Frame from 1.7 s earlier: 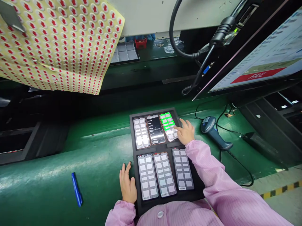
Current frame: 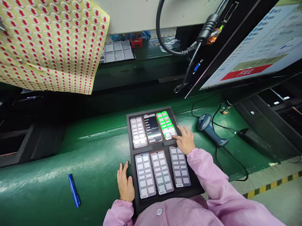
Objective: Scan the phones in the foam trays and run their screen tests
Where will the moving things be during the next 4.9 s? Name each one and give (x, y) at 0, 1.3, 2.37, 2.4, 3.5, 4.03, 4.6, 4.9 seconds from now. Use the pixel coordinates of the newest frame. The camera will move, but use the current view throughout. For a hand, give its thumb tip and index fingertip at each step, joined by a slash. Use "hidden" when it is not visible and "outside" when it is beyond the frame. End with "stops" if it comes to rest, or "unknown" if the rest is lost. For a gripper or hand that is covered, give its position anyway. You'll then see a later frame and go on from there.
right hand: (179, 140)/(171, 137) (173, 119)/(167, 117) (161, 119)/(156, 117) (161, 119)/(156, 118) (176, 141)/(168, 139) (176, 133)/(168, 130) (167, 119)/(162, 117) (166, 117)/(161, 114)

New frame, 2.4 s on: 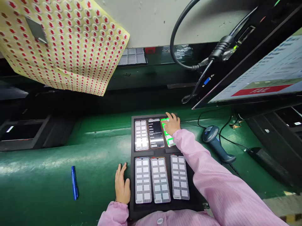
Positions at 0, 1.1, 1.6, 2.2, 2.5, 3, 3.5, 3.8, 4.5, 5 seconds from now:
left hand: (127, 177)/(126, 166) (127, 177)/(126, 166) (127, 177)/(126, 166) (126, 177)/(126, 166) (127, 177)/(126, 166) (127, 177)/(127, 166) (127, 177)/(126, 166) (130, 178)/(130, 167) (135, 168)/(137, 156) (151, 152)/(154, 144)
right hand: (166, 125)/(161, 122) (179, 149)/(170, 146) (179, 141)/(171, 137) (172, 125)/(167, 122) (171, 123)/(166, 120) (177, 133)/(170, 128) (185, 137)/(178, 132) (192, 167)/(185, 158) (177, 148)/(172, 141) (185, 149)/(179, 142)

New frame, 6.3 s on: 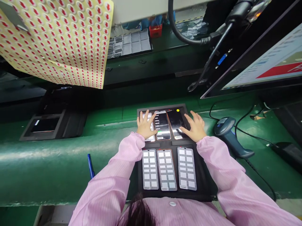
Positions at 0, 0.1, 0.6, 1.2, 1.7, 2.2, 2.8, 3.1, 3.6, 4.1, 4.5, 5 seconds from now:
left hand: (156, 131)/(155, 115) (158, 131)/(157, 115) (161, 123)/(162, 124) (137, 133)/(138, 132) (136, 153)/(137, 147) stops
right hand: (181, 127)/(183, 115) (179, 128)/(181, 116) (177, 123)/(175, 125) (196, 157)/(191, 154) (187, 156)/(183, 148) (196, 163)/(193, 155) (184, 165)/(180, 156) (187, 171)/(182, 161) (198, 175)/(193, 167) (185, 179)/(179, 169) (199, 182)/(194, 172) (188, 188)/(183, 179)

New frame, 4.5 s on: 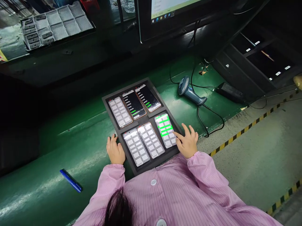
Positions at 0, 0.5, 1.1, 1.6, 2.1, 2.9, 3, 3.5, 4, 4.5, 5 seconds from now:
right hand: (178, 138)/(173, 133) (171, 147)/(166, 142) (179, 148)/(175, 145) (179, 134)/(173, 129) (172, 121)/(167, 116) (162, 126)/(155, 121) (161, 126)/(155, 120) (165, 135)/(158, 129) (172, 152)/(165, 146) (177, 151)/(171, 144) (172, 136)/(165, 129)

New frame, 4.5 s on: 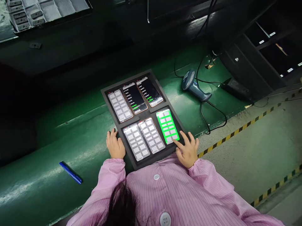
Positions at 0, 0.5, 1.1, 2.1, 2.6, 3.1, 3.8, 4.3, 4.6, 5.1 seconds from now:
left hand: (118, 139)/(118, 132) (118, 139)/(118, 131) (118, 139)/(118, 132) (118, 140)/(118, 132) (130, 152)/(124, 142) (131, 149)/(128, 142) (129, 152)/(129, 146) (125, 151)/(120, 146) (128, 149)/(123, 145) (114, 119)/(110, 110)
right hand: (178, 147)/(172, 140) (173, 132)/(166, 125) (168, 123)/(162, 117) (169, 123)/(164, 118) (182, 124)/(184, 111) (175, 127)/(176, 108) (171, 128)/(168, 115) (178, 117)/(176, 120) (177, 120)/(176, 120) (127, 108)/(120, 107)

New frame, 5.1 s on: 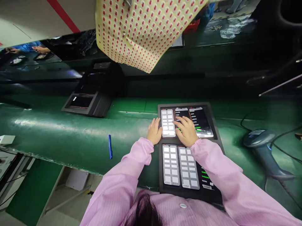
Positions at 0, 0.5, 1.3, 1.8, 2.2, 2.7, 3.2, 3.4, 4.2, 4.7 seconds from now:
left hand: (160, 128)/(160, 118) (161, 116)/(163, 108) (162, 117)/(163, 111) (162, 130)/(163, 125) (153, 141)/(156, 133) (162, 168)/(166, 160) (162, 159)/(163, 147) (157, 156)/(157, 144) (151, 145)/(150, 136) (150, 144)/(150, 135)
right hand: (177, 127)/(172, 123) (169, 114)/(165, 109) (174, 116)/(171, 112) (177, 129)/(172, 125) (177, 139)/(172, 136) (167, 139)/(163, 135) (170, 131)/(165, 126) (171, 128)/(167, 123) (174, 139)/(169, 136) (180, 135)/(174, 131)

